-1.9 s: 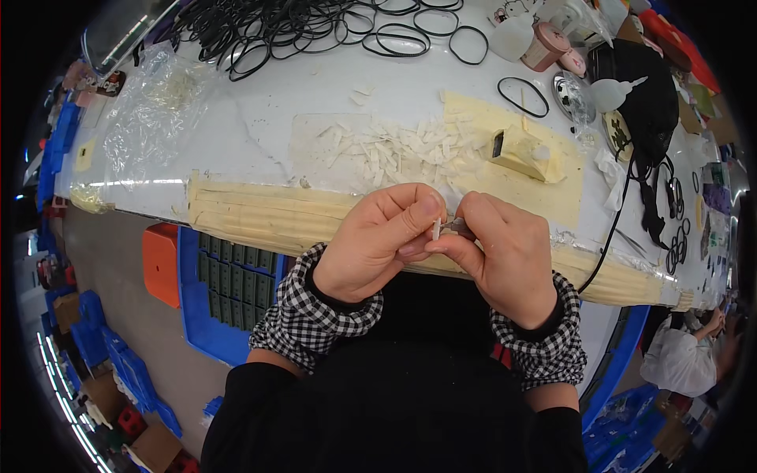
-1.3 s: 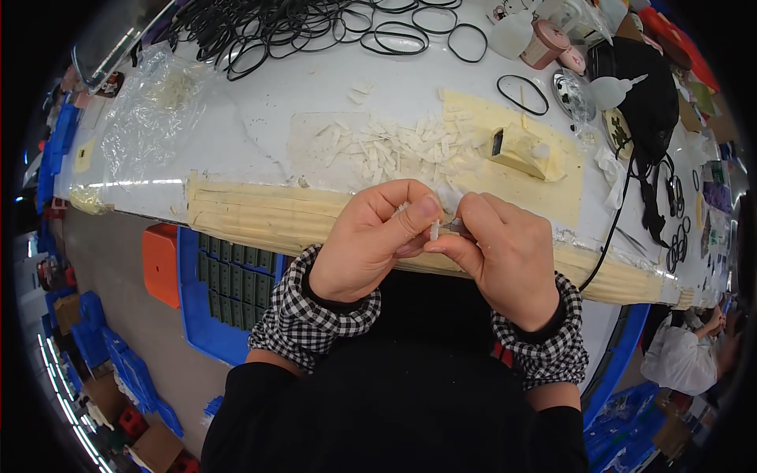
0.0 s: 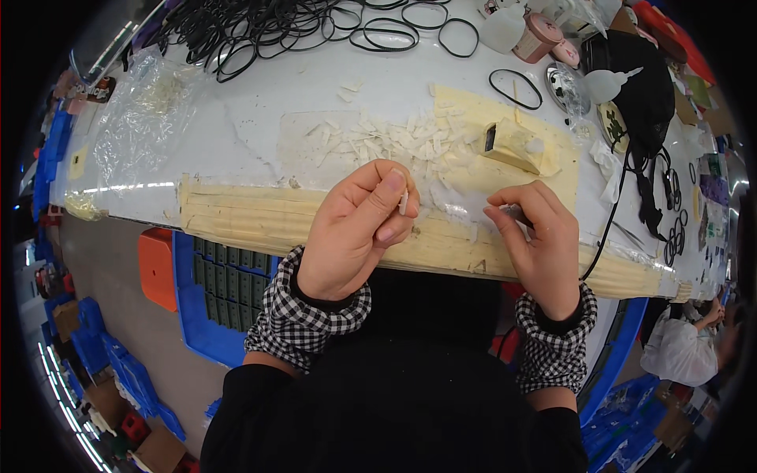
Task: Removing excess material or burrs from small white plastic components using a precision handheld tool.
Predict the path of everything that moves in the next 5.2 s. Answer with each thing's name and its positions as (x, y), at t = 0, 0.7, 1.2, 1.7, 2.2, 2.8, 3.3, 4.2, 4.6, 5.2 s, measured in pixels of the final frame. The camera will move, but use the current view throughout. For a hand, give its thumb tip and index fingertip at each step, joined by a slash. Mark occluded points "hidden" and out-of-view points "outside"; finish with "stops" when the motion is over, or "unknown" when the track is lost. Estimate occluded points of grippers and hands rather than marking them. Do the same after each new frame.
small metal trimming blade: (516, 214) (536, 236) (507, 248) (460, 230) (452, 233) (451, 236) (451, 236) (487, 212) (458, 189) (472, 215)
bunch of small white plastic parts: hidden hidden hidden hidden (404, 217) (404, 217) (405, 217) (383, 213) (373, 211) hidden
small white plastic part: hidden hidden (451, 216) (437, 236) (434, 238) (434, 241) (434, 241) (411, 211) hidden hidden
left hand: (392, 172)/(414, 187) (447, 211)/(472, 214) (429, 201)/(441, 206) (430, 212)/(438, 231) (429, 215)/(435, 230) (429, 215)/(435, 230) (428, 215)/(434, 229) (402, 186)/(413, 202) (377, 167)/(399, 170) (417, 184)/(432, 202)
right hand: (489, 213)/(504, 205) (480, 213)/(495, 213) (443, 229)/(469, 220) (425, 256)/(462, 231) (423, 257)/(453, 234) (423, 259)/(451, 234) (426, 263)/(449, 239) (456, 219)/(481, 212) (459, 194)/(462, 182) (431, 230)/(453, 212)

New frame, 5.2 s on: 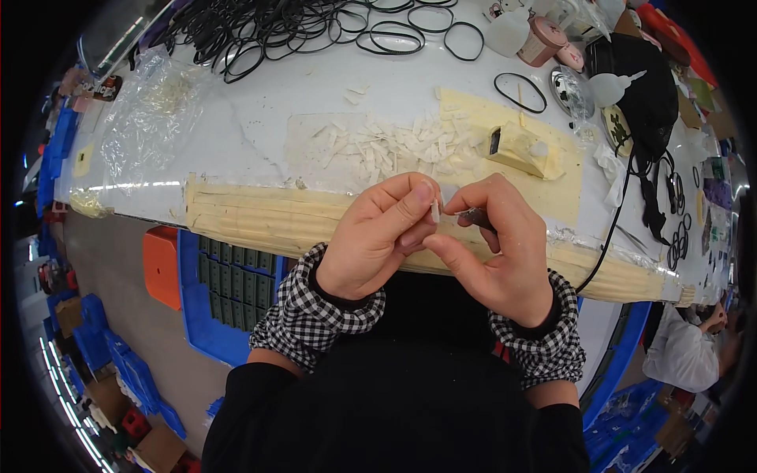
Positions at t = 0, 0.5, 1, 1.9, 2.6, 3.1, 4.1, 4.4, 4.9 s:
small metal trimming blade: (477, 218) (458, 222) (457, 223) (460, 230) (492, 222) (460, 223) (457, 230) (456, 235) (454, 239)
bunch of small white plastic parts: hidden hidden hidden hidden (398, 195) (398, 201) (400, 215) stops
small white plastic part: (435, 212) (435, 224) (434, 225) (434, 228) hidden hidden hidden hidden hidden
small white plastic part: hidden hidden hidden hidden (444, 203) (438, 227) (434, 235) stops
left hand: (422, 186)/(437, 205) (425, 191)/(431, 221) (425, 193)/(430, 222) (421, 196)/(430, 215) (422, 183)/(434, 190) (429, 195)/(437, 225) (430, 205)/(425, 233) (430, 207)/(430, 230) (430, 210)/(424, 234)
right hand: (436, 232)/(458, 214) (425, 242)/(462, 226) (426, 242)/(464, 227) (434, 248)/(466, 233) (466, 220)/(472, 207) (426, 246)/(465, 226) (429, 251)/(464, 232) (430, 255)/(470, 239) (428, 256)/(464, 240)

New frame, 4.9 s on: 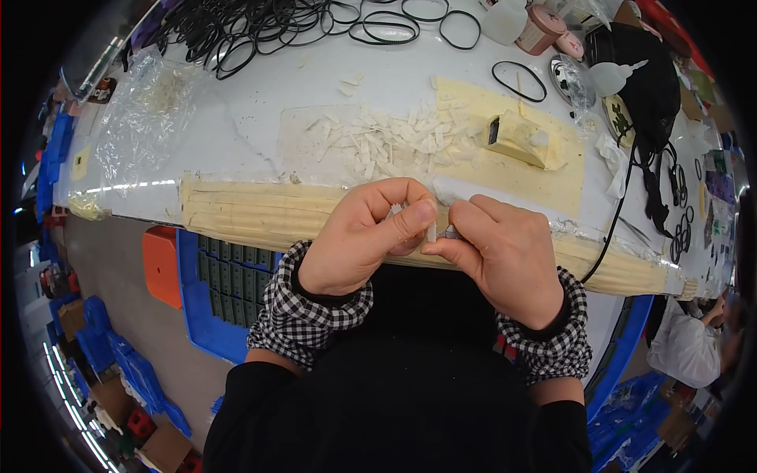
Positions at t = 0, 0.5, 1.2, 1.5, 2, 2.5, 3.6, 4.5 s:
small metal trimming blade: (453, 232) (475, 204) (455, 262) (461, 214) (454, 217) (453, 221) (454, 196) (477, 235)
small white plastic part: (432, 232) (384, 181) hidden hidden hidden hidden hidden hidden
small white plastic part: hidden hidden (432, 191) (426, 210) (431, 220) (429, 226) hidden hidden
left hand: (428, 202)/(422, 227) (368, 160)/(392, 171) (414, 181)/(430, 191) (415, 183)/(429, 204) (423, 191)/(429, 212) (422, 200)/(426, 217) (380, 161)/(397, 166) (417, 181)/(431, 191)
right hand: (427, 250)/(464, 233) (455, 207)/(469, 198) (454, 225)/(456, 194) (430, 238)/(461, 215) (425, 239)/(458, 220) (426, 244)/(461, 224) (461, 197)/(458, 184) (446, 213)/(460, 199)

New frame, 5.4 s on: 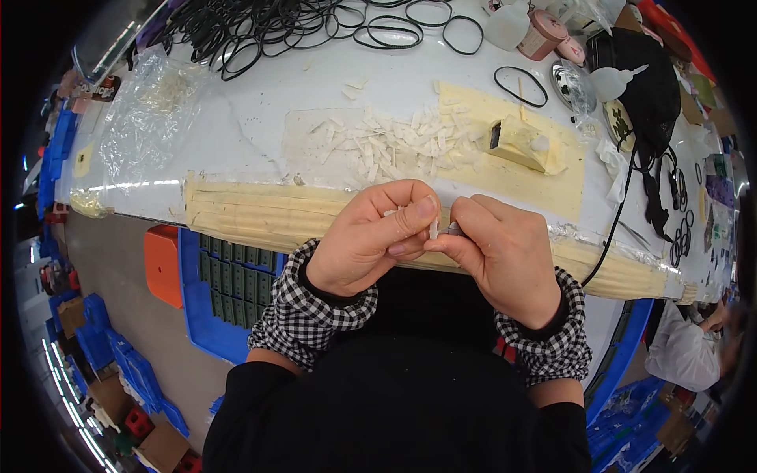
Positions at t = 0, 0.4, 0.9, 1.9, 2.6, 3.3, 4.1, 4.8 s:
small metal trimming blade: (455, 228) (455, 226) (454, 225) (491, 208) (461, 197) (483, 203) (453, 229) (453, 227)
bunch of small white plastic parts: (392, 212) (390, 212) (385, 211) (350, 193) (361, 203) (388, 204) (387, 210) (385, 211)
small white plastic part: (433, 228) (432, 229) (429, 229) (394, 200) hidden hidden hidden hidden
small white plastic part: hidden hidden hidden hidden hidden (438, 207) (432, 228) (431, 230)
left hand: (427, 197)/(421, 225) (426, 199)/(424, 225) (425, 201)/(422, 221) (381, 168)/(389, 196) (363, 158)/(388, 170) (423, 186)/(434, 203) (425, 203)/(428, 222) (424, 205)/(424, 224)
right hand: (428, 247)/(460, 228) (428, 245)/(464, 229) (427, 246)/(462, 227) (451, 222)/(471, 214) (459, 203)/(464, 188) (432, 233)/(469, 207) (427, 249)/(461, 232) (426, 246)/(462, 232)

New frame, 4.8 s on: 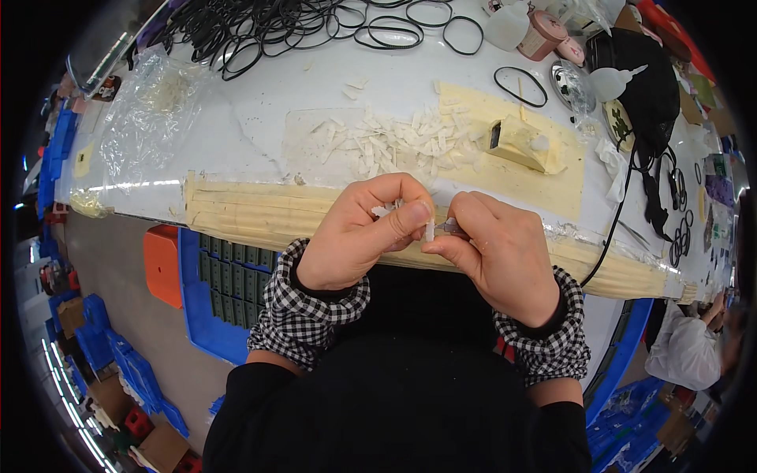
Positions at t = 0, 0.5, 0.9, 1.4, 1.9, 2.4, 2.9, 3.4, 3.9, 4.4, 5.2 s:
small metal trimming blade: (452, 226) (468, 212) (439, 190) (470, 220) (453, 215) (449, 217) (448, 217) (465, 212) (459, 262) (430, 208) (453, 213)
bunch of small white plastic parts: (383, 210) (343, 193) (347, 203) (384, 200) (383, 245) (383, 245) (373, 220) (363, 195) (349, 197) (336, 200) (367, 204)
small white plastic part: (429, 229) (393, 196) hidden hidden hidden hidden hidden hidden hidden hidden hidden
small white plastic part: hidden hidden hidden (430, 202) (428, 214) (427, 218) (427, 217) (407, 198) hidden hidden hidden
left hand: (423, 205)/(423, 223) (374, 174)/(382, 195) (345, 158)/(372, 167) (411, 188)/(425, 197) (416, 184)/(419, 216) (416, 188)/(419, 220) (414, 190)/(419, 214) (395, 179)/(394, 197) (377, 171)/(381, 185) (329, 160)/(351, 162) (411, 182)/(424, 200)
right hand: (425, 246)/(461, 231) (443, 220)/(466, 208) (436, 199)/(441, 185) (436, 222)/(447, 212) (420, 235)/(456, 218) (420, 234)/(452, 218) (421, 234)/(453, 218) (433, 220)/(454, 204) (432, 243)/(420, 200) (434, 208)/(428, 187) (418, 244)/(447, 214)

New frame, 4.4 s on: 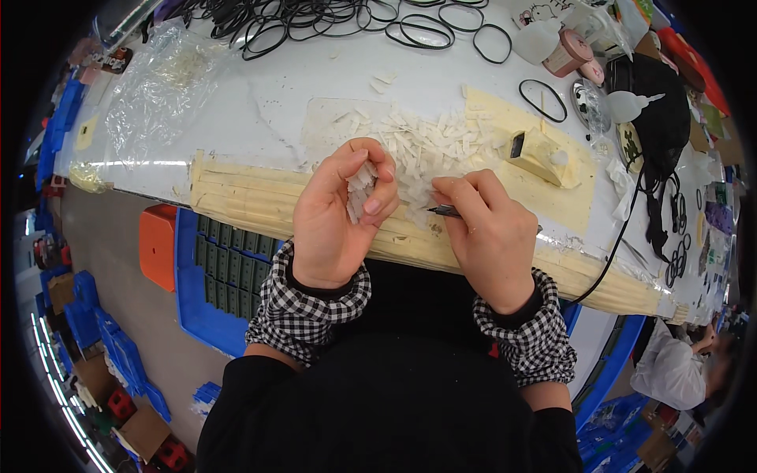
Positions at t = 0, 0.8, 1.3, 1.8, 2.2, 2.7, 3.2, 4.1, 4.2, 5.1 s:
small metal trimming blade: (447, 210) (475, 218) (466, 226) (465, 230) (461, 237) (477, 213) (461, 204) (513, 211) (524, 211) (509, 211)
bunch of small white plastic parts: (358, 193) (390, 200) (411, 205) (407, 205) (406, 208) (383, 193) (389, 208) (412, 182) stops
small white plastic part: hidden (448, 211) (446, 228) (443, 231) (443, 235) (432, 203) hidden hidden hidden hidden
small white plastic part: hidden hidden hidden hidden hidden hidden hidden (464, 176) (462, 184) (458, 201)
left hand: (355, 151)/(377, 156) (436, 183)/(447, 202) (441, 200)/(439, 222) (442, 200)/(441, 223) (442, 208)/(440, 227) (423, 182)/(418, 196) (395, 165)/(412, 183) (444, 173)/(452, 177) (443, 175)/(449, 178) (442, 180)/(453, 185)
right hand: (450, 210)/(448, 190) (438, 245)/(468, 217) (437, 243)/(468, 228) (435, 247)/(469, 232) (435, 256)/(467, 245) (450, 223)/(475, 215) (462, 207)/(461, 191) (477, 195)/(473, 164) (484, 190)/(482, 160) (468, 205)/(482, 177)

